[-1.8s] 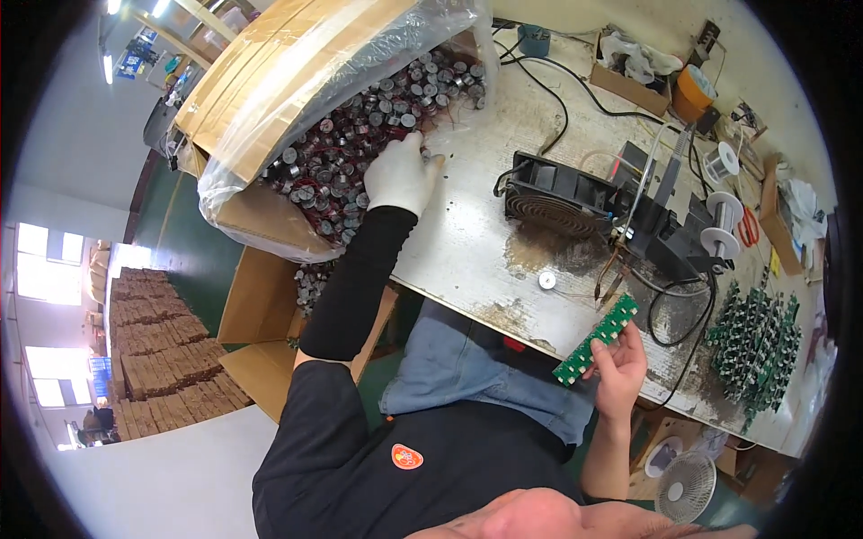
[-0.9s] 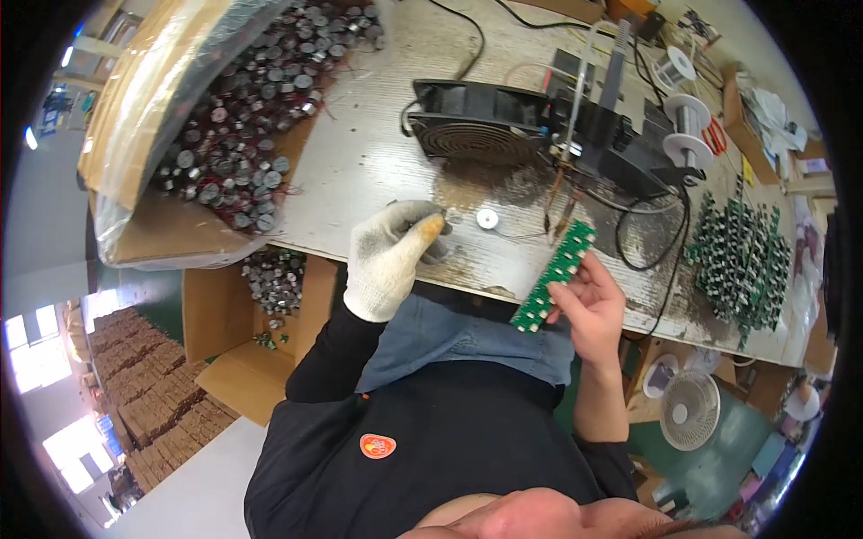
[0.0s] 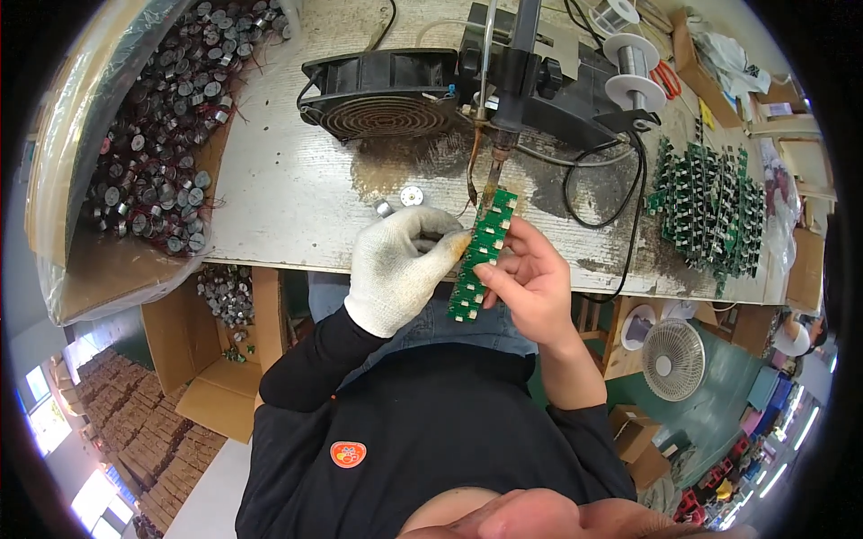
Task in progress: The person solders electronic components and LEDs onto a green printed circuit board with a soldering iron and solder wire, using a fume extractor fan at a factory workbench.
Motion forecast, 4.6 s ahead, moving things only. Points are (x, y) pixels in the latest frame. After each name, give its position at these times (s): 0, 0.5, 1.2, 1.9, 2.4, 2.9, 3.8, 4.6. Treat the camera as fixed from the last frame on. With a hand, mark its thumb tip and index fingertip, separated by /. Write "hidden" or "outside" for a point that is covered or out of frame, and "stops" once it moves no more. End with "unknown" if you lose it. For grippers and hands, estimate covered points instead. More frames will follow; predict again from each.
green circuit board strip: (483, 255) (485, 255) (486, 258) (487, 257) (483, 257) (500, 244) (490, 246) (499, 247)
small round silver component with wires: hidden hidden hidden hidden hidden hidden (266, 62) (304, 173)
left hand: (462, 238)/(453, 231) (466, 235)/(457, 228) (467, 242)/(455, 234) (467, 230)/(458, 228) (462, 229)/(453, 227) (314, 187)/(296, 166) (267, 119)/(267, 113) (299, 205)/(289, 180)
right hand: (484, 270)/(495, 216) (487, 269)/(494, 215) (487, 273)/(496, 220) (486, 273)/(496, 217) (482, 272)/(490, 220) (502, 254)/(509, 212) stops

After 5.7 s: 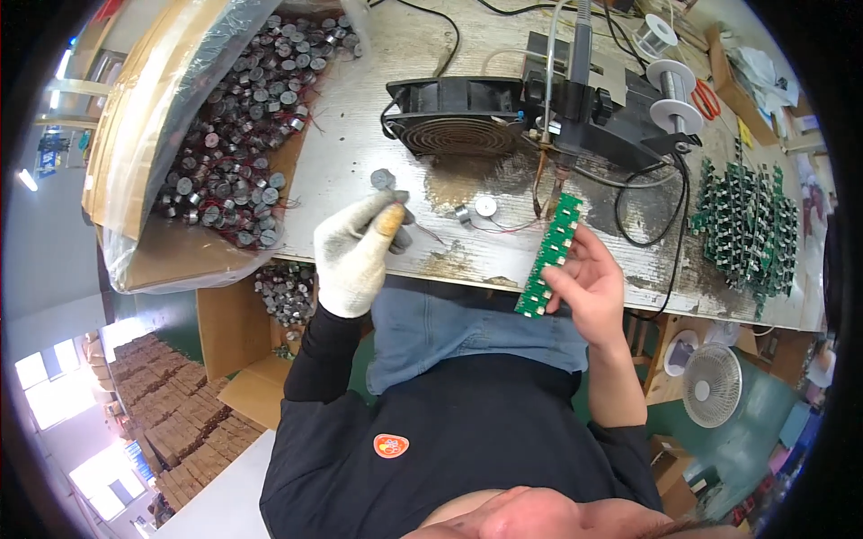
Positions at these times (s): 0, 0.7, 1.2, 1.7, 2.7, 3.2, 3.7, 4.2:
left hand: (399, 213)/(404, 197) (517, 245)/(519, 243) (520, 236)/(523, 244) (520, 232)/(523, 237) (516, 237)/(519, 244) (521, 239)/(520, 245) (519, 239)/(521, 242) (451, 247)/(448, 222)

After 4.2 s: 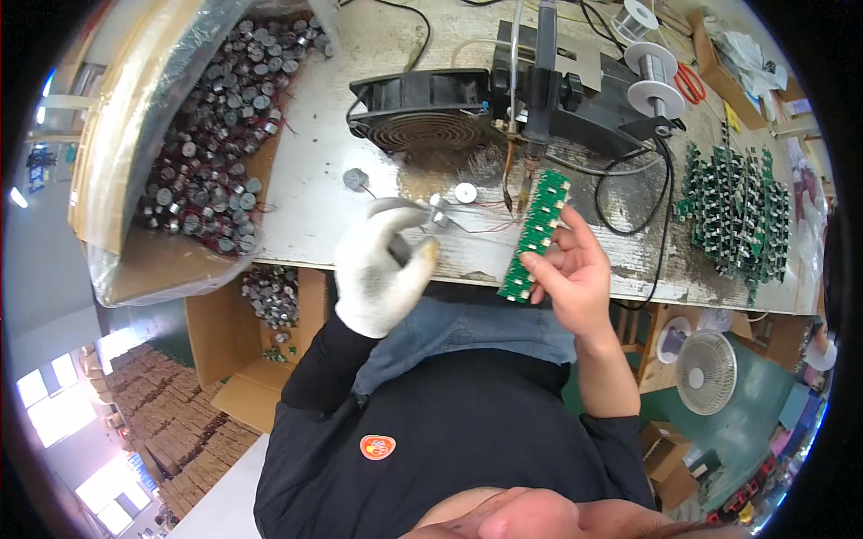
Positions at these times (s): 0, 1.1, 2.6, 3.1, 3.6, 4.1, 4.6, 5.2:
green circuit board strip: (535, 236) (532, 225) (536, 222) (535, 227) (532, 227) (533, 229) (542, 218) (537, 215)
left hand: (428, 244)/(424, 218) (492, 244)/(491, 237) (497, 233)/(499, 231) (496, 239)/(499, 239) (503, 228)/(502, 230) (503, 228)/(501, 232) (439, 229)/(435, 197) (283, 116)/(288, 110)

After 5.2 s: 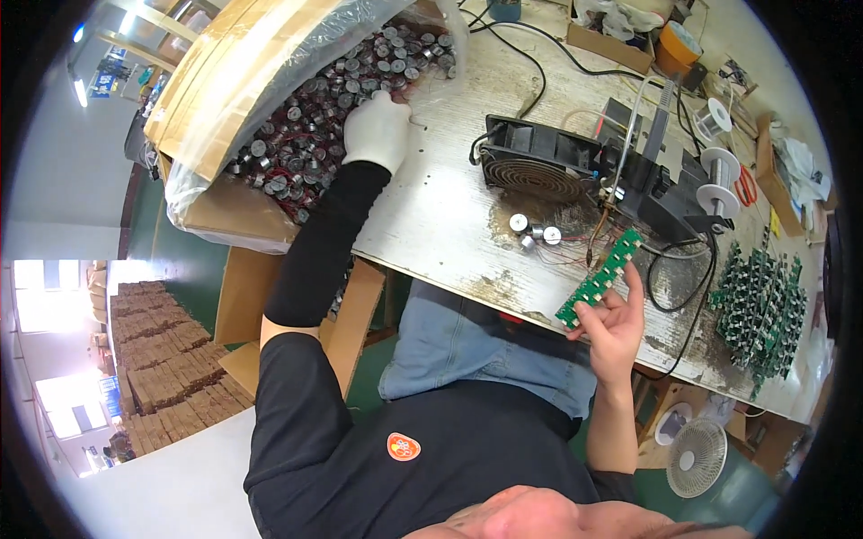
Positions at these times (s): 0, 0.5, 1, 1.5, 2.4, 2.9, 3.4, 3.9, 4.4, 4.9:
left hand: (396, 121)/(401, 116) (447, 203)/(447, 190) (547, 285)/(548, 279) (568, 289)/(566, 288) (569, 288)/(565, 284) (568, 288)/(563, 285) (564, 289)/(560, 285) (568, 284)/(568, 283) (571, 280)/(571, 281) (560, 286)/(557, 278)

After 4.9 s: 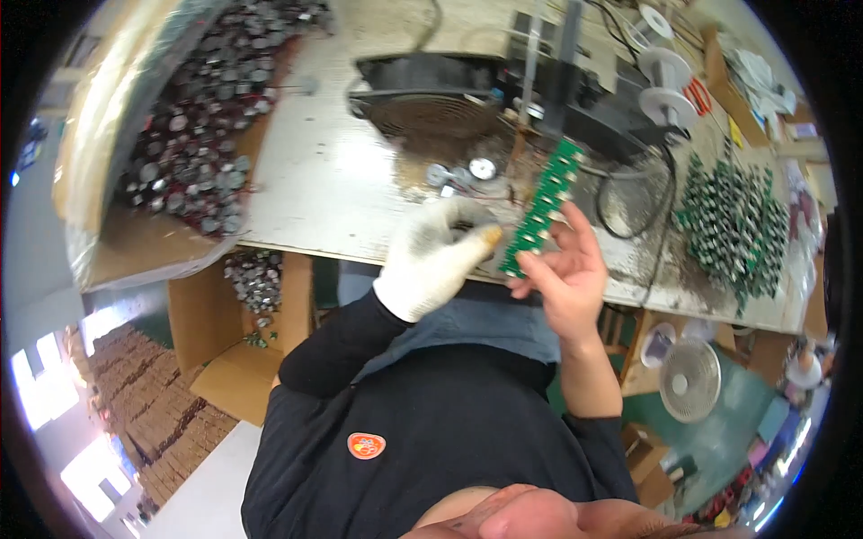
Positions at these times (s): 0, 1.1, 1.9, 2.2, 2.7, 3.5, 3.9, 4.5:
green circuit board strip: (542, 208) (546, 205) (551, 196) (553, 192) (557, 186) (553, 191) (556, 191) (569, 193)
small round silver component with wires: (481, 168) (488, 171) (489, 167) (489, 166) (496, 157) (499, 159) stops
small round silver component with wires: (458, 177) (469, 180) (469, 175) (469, 173) (477, 167) (480, 169) (480, 169) (489, 175)
small round silver component with wires: hidden (449, 193) (455, 192) (456, 190) (470, 186) stops
small round silver component with wires: (437, 175) (437, 175) (448, 176) (447, 175) (454, 171) (457, 171) stops
small round silver component with wires: hidden (438, 210) hidden hidden hidden hidden hidden (464, 206)
small round silver component with wires: (307, 85) (325, 161) hidden hidden hidden hidden hidden hidden
left hand: (493, 232)/(488, 223) (316, 151)/(305, 143) (489, 236)/(487, 231) (498, 228)/(498, 228) (501, 221)/(500, 225) (504, 227)/(502, 229) (506, 226)/(503, 230) (431, 214)/(423, 196)
right hand: (529, 259)/(560, 200) (531, 250)/(559, 196) (530, 250)/(560, 194) (531, 247)/(556, 199) (535, 241)/(560, 194) (531, 247)/(556, 200) (534, 247)/(560, 200) (544, 244)/(570, 202)

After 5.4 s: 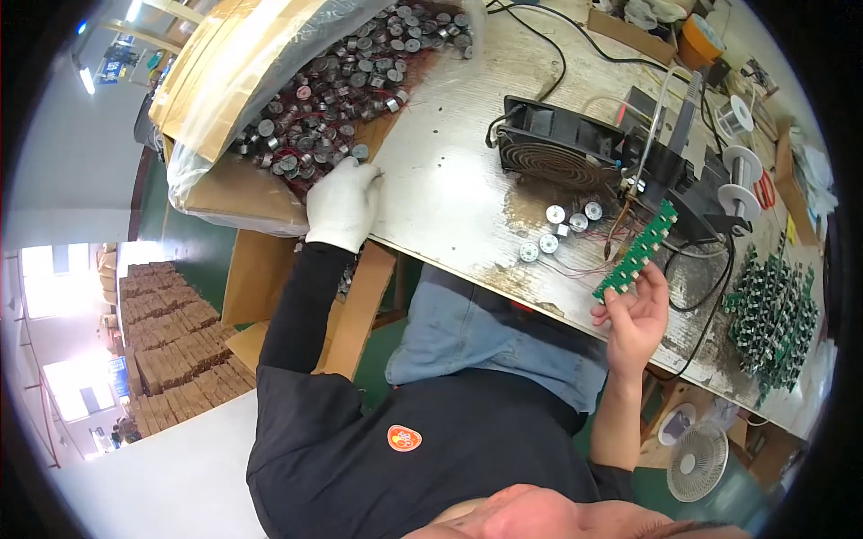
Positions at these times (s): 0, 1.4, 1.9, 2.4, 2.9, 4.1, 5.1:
small round silver component with wires: hidden (443, 179) (436, 188) (429, 197) (470, 220) hidden hidden
left hand: (377, 180)/(375, 176) (450, 193)/(448, 185) (438, 209)/(449, 183) (427, 182)/(431, 169) (474, 198)/(480, 180) (580, 276)/(576, 282) (583, 271)/(579, 279)

